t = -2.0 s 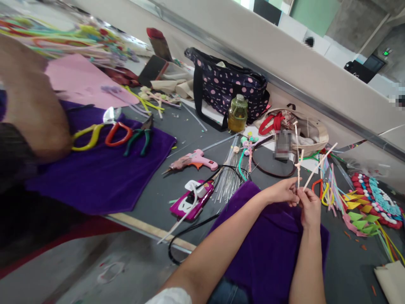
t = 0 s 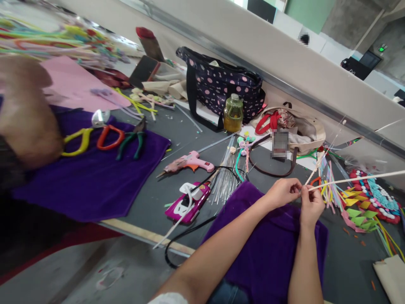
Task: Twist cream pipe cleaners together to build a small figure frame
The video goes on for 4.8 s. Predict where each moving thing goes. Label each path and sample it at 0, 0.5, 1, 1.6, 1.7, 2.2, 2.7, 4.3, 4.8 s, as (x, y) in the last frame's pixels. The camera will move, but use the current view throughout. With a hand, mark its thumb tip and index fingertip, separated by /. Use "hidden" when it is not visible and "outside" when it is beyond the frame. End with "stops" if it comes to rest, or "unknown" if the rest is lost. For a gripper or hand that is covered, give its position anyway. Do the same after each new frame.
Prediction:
cream pipe cleaner figure frame: (315, 171) (309, 173) (305, 170) (296, 170) (294, 169) (293, 168) (298, 173) (310, 177) (304, 176)
left hand: (299, 195)/(302, 192) (298, 196)/(301, 192) (303, 189)/(299, 193) (302, 191)/(297, 192) (301, 190)/(297, 192) (302, 185)/(299, 188) (303, 193)/(298, 196) (292, 202)/(295, 199) (297, 201)/(297, 197)

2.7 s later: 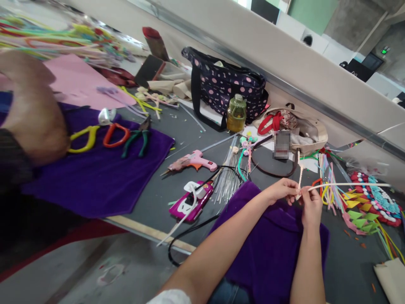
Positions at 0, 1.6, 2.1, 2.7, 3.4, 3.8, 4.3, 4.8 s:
cream pipe cleaner figure frame: (301, 174) (312, 178) (306, 177) (311, 179) (317, 180) (321, 180) (322, 182) (324, 182)
left hand: (305, 194)/(300, 197) (294, 202)/(297, 200) (299, 202)/(299, 198) (304, 206)/(302, 203) (300, 204)/(296, 198) (298, 198)/(298, 197) stops

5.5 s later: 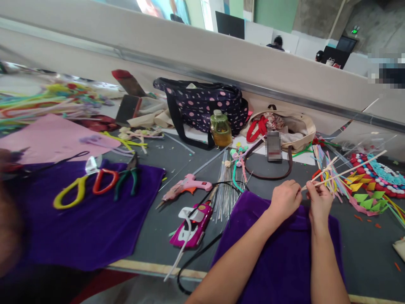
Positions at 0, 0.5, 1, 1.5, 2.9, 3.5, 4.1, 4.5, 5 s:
cream pipe cleaner figure frame: (321, 174) (323, 172) (324, 171) (317, 170) (317, 169) (312, 167) (308, 167) (310, 166) (314, 167)
left hand: (299, 193)/(299, 194) (298, 192)/(299, 195) (300, 194)/(300, 194) (299, 191)/(299, 196) (308, 194)/(305, 195) (301, 193)/(300, 195) (306, 190)/(302, 193) (307, 194)/(305, 195) (307, 197)/(305, 195)

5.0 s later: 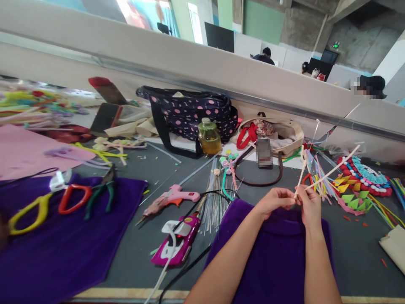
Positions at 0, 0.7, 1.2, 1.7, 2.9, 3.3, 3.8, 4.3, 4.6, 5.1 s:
cream pipe cleaner figure frame: (302, 171) (294, 171) (288, 173) (297, 174) (303, 173) (302, 171) (297, 173) (296, 172) (299, 172) (284, 171)
left hand: (296, 201)/(295, 200) (294, 197)/(289, 191) (295, 197)/(289, 195) (296, 201)/(292, 198) (296, 201)/(295, 201) (295, 200)/(291, 198) (293, 196)/(292, 199) (297, 199)/(294, 200) (294, 199)/(294, 203) (288, 188)/(288, 186)
right hand: (298, 187)/(296, 188) (293, 189)/(290, 189) (293, 188)/(291, 186) (293, 190)/(291, 188) (296, 190)/(296, 190) (295, 189)/(295, 188) (294, 189)/(292, 189) (295, 191)/(294, 189) (295, 191)/(294, 190) (288, 193)/(286, 193)

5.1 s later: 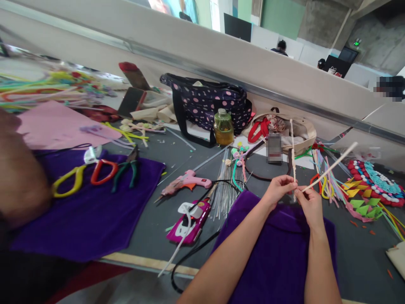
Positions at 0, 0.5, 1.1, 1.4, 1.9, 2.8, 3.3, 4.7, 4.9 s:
cream pipe cleaner figure frame: (294, 168) (287, 171) (287, 171) (289, 170) (290, 170) (292, 168) (301, 166) (308, 171) (308, 169)
left hand: (298, 185)/(297, 184) (296, 183)/(294, 186) (295, 181)/(295, 183) (296, 182)/(296, 183) (297, 182)/(298, 182) (294, 186)/(297, 185) (302, 190)/(302, 182) (303, 193)/(301, 194) (303, 193)/(301, 195)

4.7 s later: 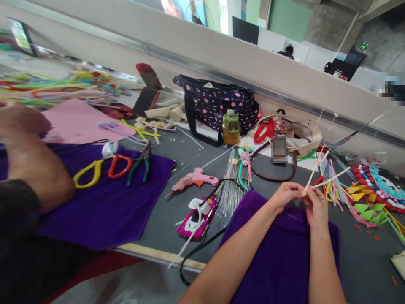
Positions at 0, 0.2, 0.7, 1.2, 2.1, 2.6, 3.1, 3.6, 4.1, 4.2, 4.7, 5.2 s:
cream pipe cleaner figure frame: (313, 172) (313, 170) (314, 172) (306, 171) (299, 171) (312, 172) (313, 172) (316, 174) (315, 172) (315, 174) (314, 174) (312, 172)
left hand: (308, 194)/(306, 195) (309, 194)/(306, 196) (308, 198)/(306, 195) (305, 188)/(303, 186) (303, 186)/(301, 187) (305, 194)/(302, 194) (308, 193)/(306, 195) (309, 197)/(307, 199) (307, 192)/(305, 195) (306, 192)/(305, 195) (308, 196)/(305, 198) (308, 197)/(304, 195)
right hand: (308, 189)/(307, 191) (308, 189)/(307, 191) (309, 187)/(308, 190) (304, 189)/(304, 191) (300, 190)/(299, 191) (307, 187)/(307, 189) (308, 188)/(308, 190) stops

